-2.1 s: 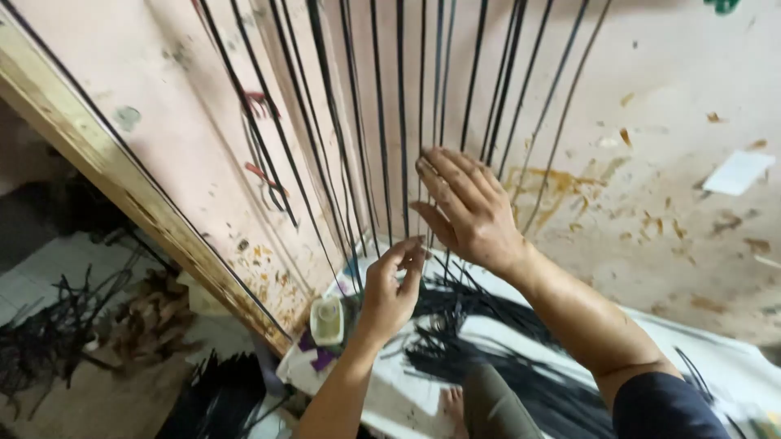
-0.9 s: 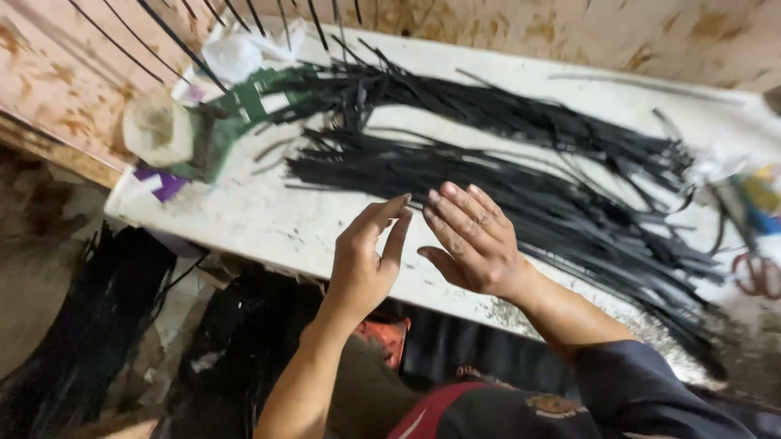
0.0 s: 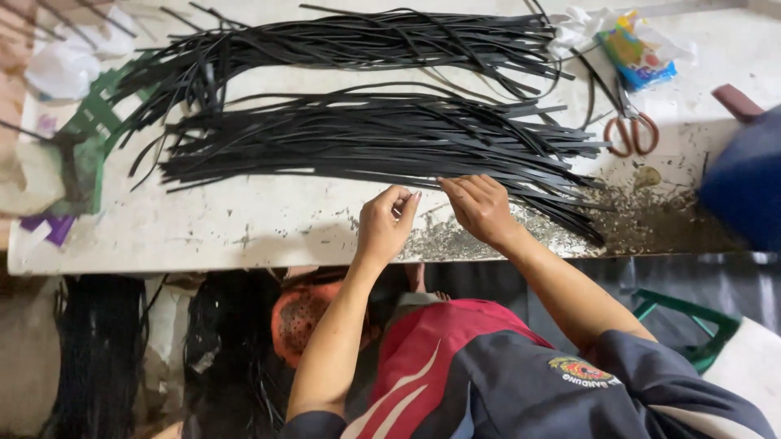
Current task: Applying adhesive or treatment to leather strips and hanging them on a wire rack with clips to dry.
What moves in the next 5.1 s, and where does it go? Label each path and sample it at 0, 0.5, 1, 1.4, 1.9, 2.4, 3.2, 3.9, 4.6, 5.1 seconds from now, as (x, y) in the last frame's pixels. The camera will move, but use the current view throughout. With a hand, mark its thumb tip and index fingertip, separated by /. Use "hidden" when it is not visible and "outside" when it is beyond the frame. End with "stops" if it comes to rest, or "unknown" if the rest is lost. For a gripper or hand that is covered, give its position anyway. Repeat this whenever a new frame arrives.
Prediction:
long thin black leather strip: hidden hidden hidden (433, 124) (499, 97) (682, 117) outside outside outside outside
left hand: (418, 195)/(412, 205) (426, 158)/(425, 157) (424, 151)/(424, 151) (432, 125)/(432, 115) (486, 98)/(495, 85) (660, 110)/(680, 101) outside outside outside outside
right hand: (446, 188)/(438, 185) (440, 144)/(435, 141) (425, 158)/(426, 150) (436, 138)/(437, 131) (503, 115)/(510, 103) (692, 135)/(706, 128) outside outside outside outside

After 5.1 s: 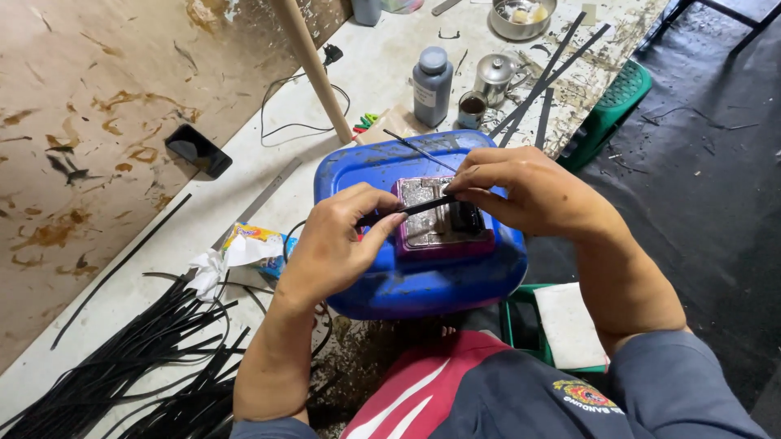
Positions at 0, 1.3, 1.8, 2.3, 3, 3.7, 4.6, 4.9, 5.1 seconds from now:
long thin black leather strip: (421, 207) (413, 204) (425, 206) (439, 202) (448, 202) stops
left hand: (399, 216)/(404, 209) (387, 208)/(390, 206) (405, 212)/(405, 209) (427, 208)/(428, 203) (435, 206)/(439, 204) stops
right hand: (457, 191)/(449, 194) (441, 195)/(440, 202) (463, 197)/(457, 206) (483, 195)/(472, 206) (482, 193)/(468, 203) (472, 195)/(462, 206) (469, 194)/(461, 205) (490, 196)/(485, 206) (471, 198)/(463, 207)

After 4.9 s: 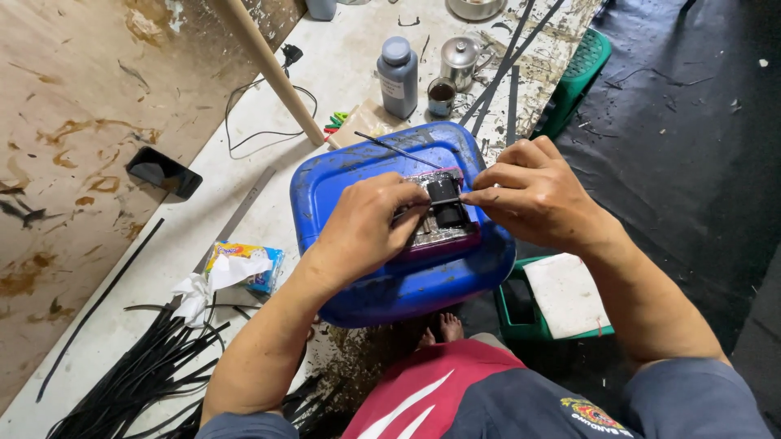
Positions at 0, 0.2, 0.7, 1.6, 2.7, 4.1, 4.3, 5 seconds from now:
right hand: (475, 193)/(471, 203) (456, 197)/(449, 207) (455, 194)/(448, 204) (457, 195)/(448, 204) (458, 196)/(448, 202) (471, 191)/(459, 200) (478, 187)/(469, 196) (467, 194)/(461, 199)

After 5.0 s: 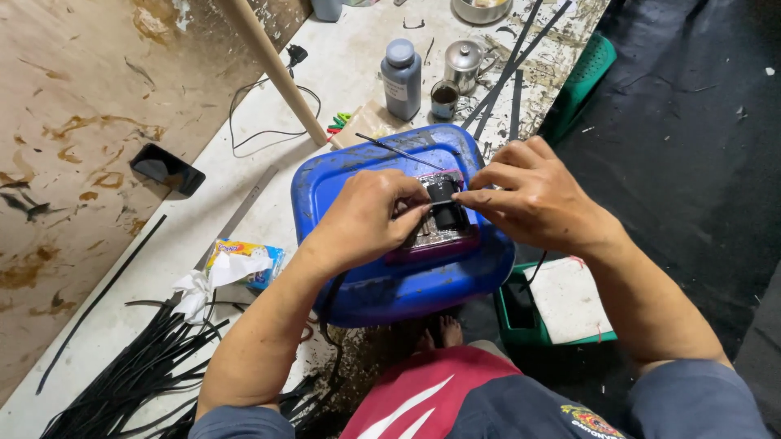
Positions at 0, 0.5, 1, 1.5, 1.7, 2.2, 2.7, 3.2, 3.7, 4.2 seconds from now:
right hand: (469, 198)/(462, 202) (488, 197)/(480, 202) (493, 194)/(484, 200) (493, 192)/(478, 199) (484, 196)/(473, 200) (460, 207)/(460, 189) (480, 244)/(493, 161) (475, 215)/(473, 191) (448, 201)/(451, 207) (456, 203)/(441, 205)

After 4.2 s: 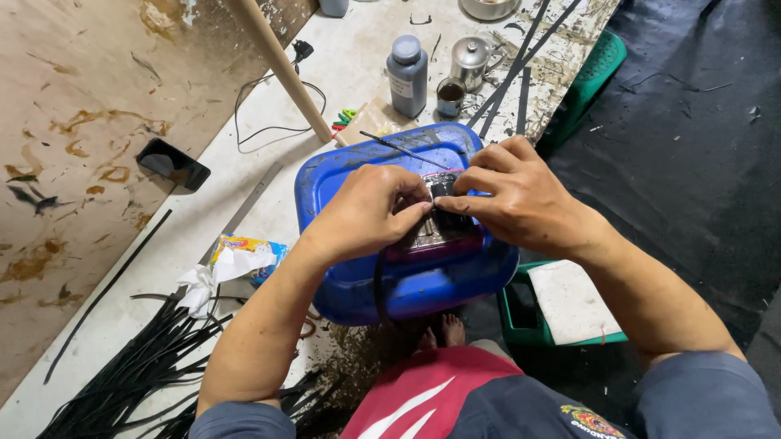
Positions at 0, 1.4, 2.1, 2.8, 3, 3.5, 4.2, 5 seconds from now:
long thin black leather strip: (434, 202) (446, 202) (436, 203) (447, 201) (445, 202) (446, 201) stops
right hand: (460, 203)/(445, 205) (490, 198)/(475, 202) (460, 202)/(446, 207) (486, 196)/(477, 200) (482, 198)/(471, 201) (480, 194)/(472, 200) (497, 191)/(486, 194) (475, 196)/(479, 196)

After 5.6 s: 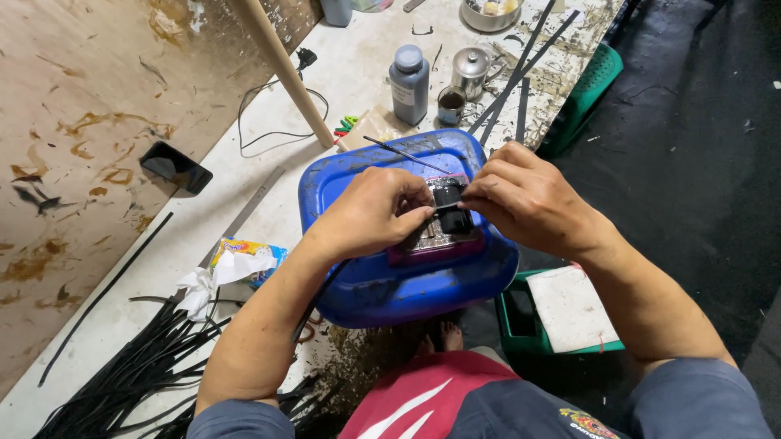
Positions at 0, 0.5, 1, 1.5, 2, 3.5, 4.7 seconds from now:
long thin black leather strip: (447, 206) (440, 208) (440, 209) (445, 206) (447, 206) (466, 203) (505, 204)
left hand: (426, 213)/(428, 212) (426, 214)/(429, 213) (426, 215)/(430, 213) (427, 212)/(428, 210) (427, 211)/(428, 211) (418, 214)/(436, 211) (464, 205)/(468, 192)
right hand: (457, 197)/(465, 196) (451, 205)/(450, 208) (462, 207)/(456, 209) (475, 201)/(465, 203) (481, 203)/(467, 204) (516, 201)/(497, 208) (567, 198)/(542, 200)

